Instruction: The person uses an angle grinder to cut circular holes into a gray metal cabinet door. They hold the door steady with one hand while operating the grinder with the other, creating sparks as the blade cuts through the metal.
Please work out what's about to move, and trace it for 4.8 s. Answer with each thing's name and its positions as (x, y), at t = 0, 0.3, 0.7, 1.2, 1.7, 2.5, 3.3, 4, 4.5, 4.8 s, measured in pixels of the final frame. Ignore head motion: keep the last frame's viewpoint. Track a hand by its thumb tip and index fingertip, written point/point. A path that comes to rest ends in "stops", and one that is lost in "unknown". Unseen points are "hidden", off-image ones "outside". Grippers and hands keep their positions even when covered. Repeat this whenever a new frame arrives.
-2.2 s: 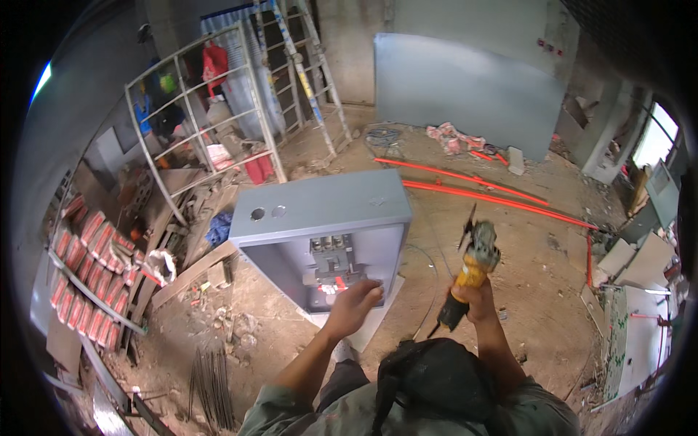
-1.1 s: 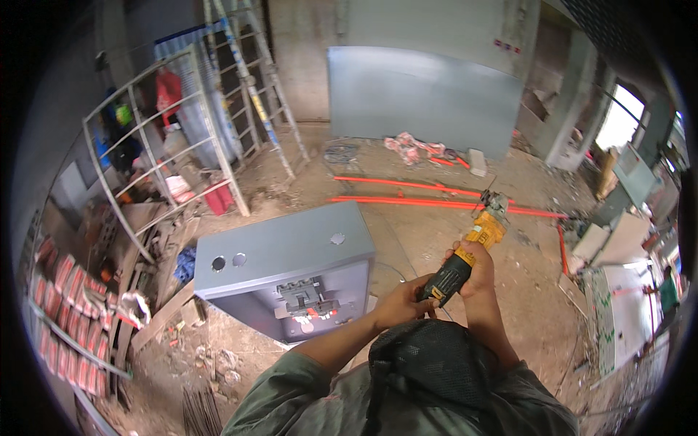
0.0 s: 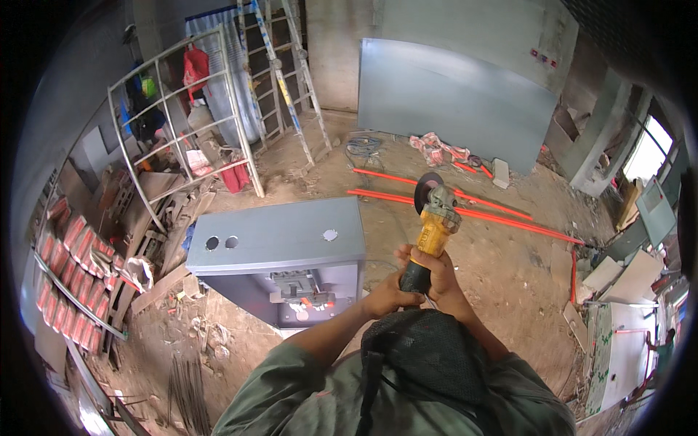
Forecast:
yellow angle grinder: (431, 235) (425, 237) (382, 233) (362, 244) (355, 240) stops
left hand: (423, 298)/(421, 284) (403, 300)/(398, 283) (263, 238)/(268, 238) (244, 239)/(245, 237) (212, 230)/(200, 223) (216, 232)/(206, 227) (217, 231)/(206, 228) unknown
right hand: (413, 250)/(412, 246) (412, 262)/(416, 247) (382, 265)/(385, 239) (360, 267)/(369, 243) (354, 263)/(365, 239) (350, 263)/(363, 241) (351, 261)/(363, 241) stops

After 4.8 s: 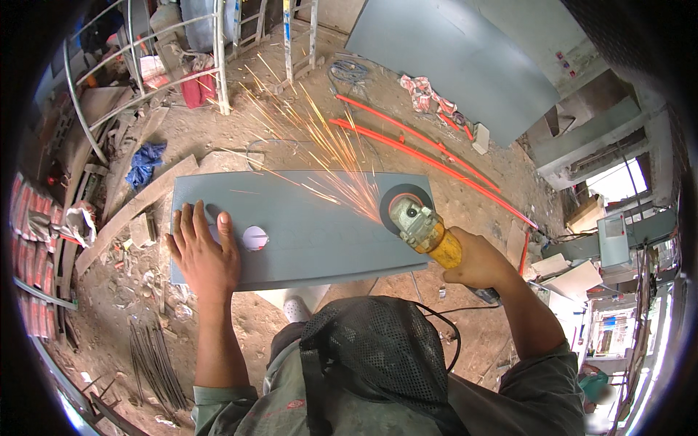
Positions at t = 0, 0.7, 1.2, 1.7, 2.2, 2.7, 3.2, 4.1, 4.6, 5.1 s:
yellow angle grinder: (438, 244) (439, 226) (437, 222) (436, 220) (436, 221) (435, 221) (433, 219) (431, 209) stops
left hand: (223, 215)/(195, 202) (217, 212)/(188, 203) (214, 204)/(182, 202) (214, 203)/(182, 202) (215, 201)/(182, 202) (216, 202)/(183, 203) (215, 203)/(183, 203) (204, 202)/(182, 206) stops
right hand: (446, 275)/(449, 246) (451, 259)/(449, 227) (453, 252)/(446, 221) (454, 250)/(444, 218) (454, 250)/(443, 218) (454, 250)/(442, 217) (452, 247)/(440, 215) (453, 234)/(440, 205) stops

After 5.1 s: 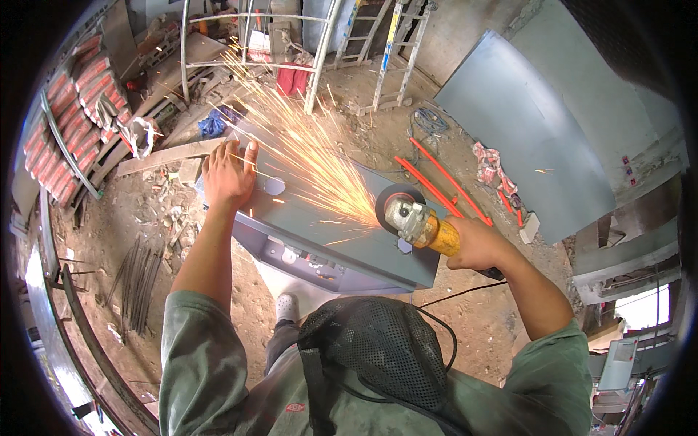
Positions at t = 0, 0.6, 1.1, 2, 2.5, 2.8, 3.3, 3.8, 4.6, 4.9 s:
yellow angle grinder: (437, 234) (437, 223) (434, 227) (434, 227) (435, 227) (436, 228) (436, 227) (437, 225) (432, 216) (431, 215)
left hand: (252, 143)/(234, 142) (239, 147)/(226, 142) (237, 143)/(226, 139) (241, 140)/(229, 139) (240, 142)/(227, 140) (241, 141)/(228, 139) (242, 141)/(230, 140) (234, 142)/(224, 137) (211, 146)/(212, 144) (212, 143)/(213, 143)
right hand: (451, 262)/(446, 233) (450, 255)/(447, 225) (452, 253)/(446, 225) (455, 251)/(446, 224) (455, 254)/(446, 225) (456, 254)/(446, 225) (456, 253)/(448, 225) (456, 249)/(448, 224) (455, 240)/(438, 209) (456, 237)/(440, 209)

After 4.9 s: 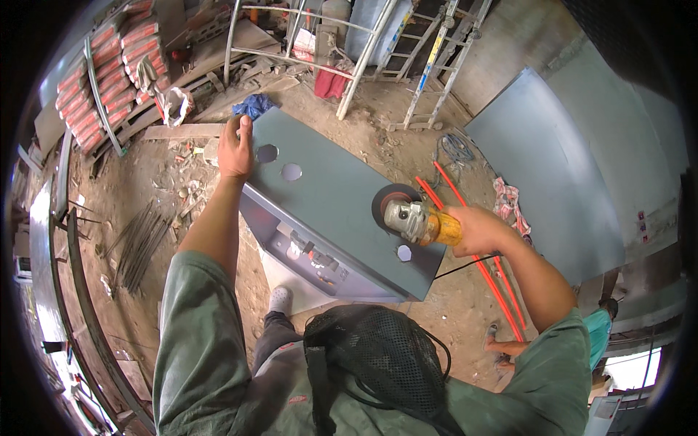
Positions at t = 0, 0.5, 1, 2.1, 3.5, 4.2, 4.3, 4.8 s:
yellow angle grinder: (436, 226) (436, 225) (435, 225) (499, 264) (429, 423) (423, 309) (425, 304) (427, 301)
left hand: (243, 117)/(244, 118) (247, 117)/(246, 117) (248, 117)/(247, 118) (252, 115)/(248, 118) (347, 404)/(393, 376) (278, 152)/(290, 139) stops
right hand: (457, 251)/(446, 221) (458, 249)/(444, 220) (456, 246)/(446, 220) (478, 297)/(489, 261) (401, 409)/(423, 411) (394, 331)/(414, 322) (397, 327)/(416, 320) (402, 324)/(422, 313)

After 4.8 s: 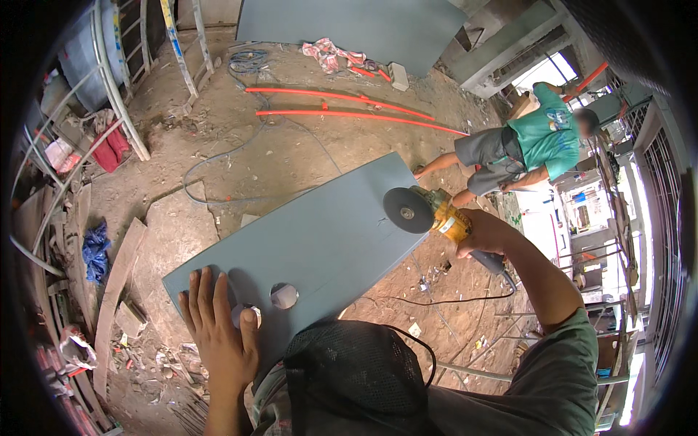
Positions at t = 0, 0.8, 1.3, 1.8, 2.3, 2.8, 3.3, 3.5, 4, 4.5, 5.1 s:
yellow angle grinder: (450, 223) (452, 217) (452, 212) (453, 210) (456, 207) (454, 204) (456, 205) (464, 219) (460, 232) stops
right hand: (462, 256)/(453, 232) (465, 249)/(456, 225) (466, 245)/(455, 219) (468, 242)/(455, 214) (467, 237)/(455, 212) (468, 233)/(454, 211) (467, 235)/(460, 215) (468, 254)/(464, 237) (461, 265)/(459, 245) stops

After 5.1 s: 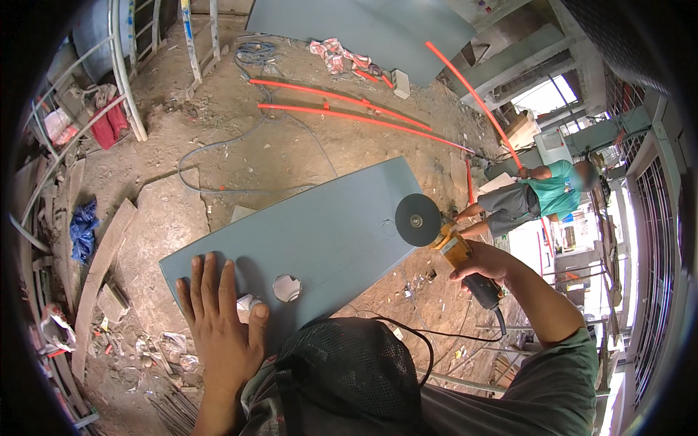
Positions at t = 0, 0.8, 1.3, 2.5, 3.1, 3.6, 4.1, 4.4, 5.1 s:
yellow angle grinder: (454, 249) (454, 248) (454, 248) (499, 243) (497, 240) (495, 209) (488, 221) (478, 227) (460, 248)
left hand: (261, 302)/(225, 265) (262, 301)/(225, 265) (262, 301)/(226, 265) (258, 298)/(221, 263) (463, 287)/(442, 267) (498, 266)/(492, 241) (508, 260)/(507, 250) (497, 228)/(501, 234) (478, 235)/(483, 236)
right hand: (453, 278)/(452, 261) (452, 278)/(452, 261) (451, 278)/(449, 260) (488, 267)/(489, 247) (487, 255)/(488, 241) (486, 234)/(490, 211) (491, 248)/(495, 219) (489, 255)/(489, 225) (478, 265)/(476, 245)

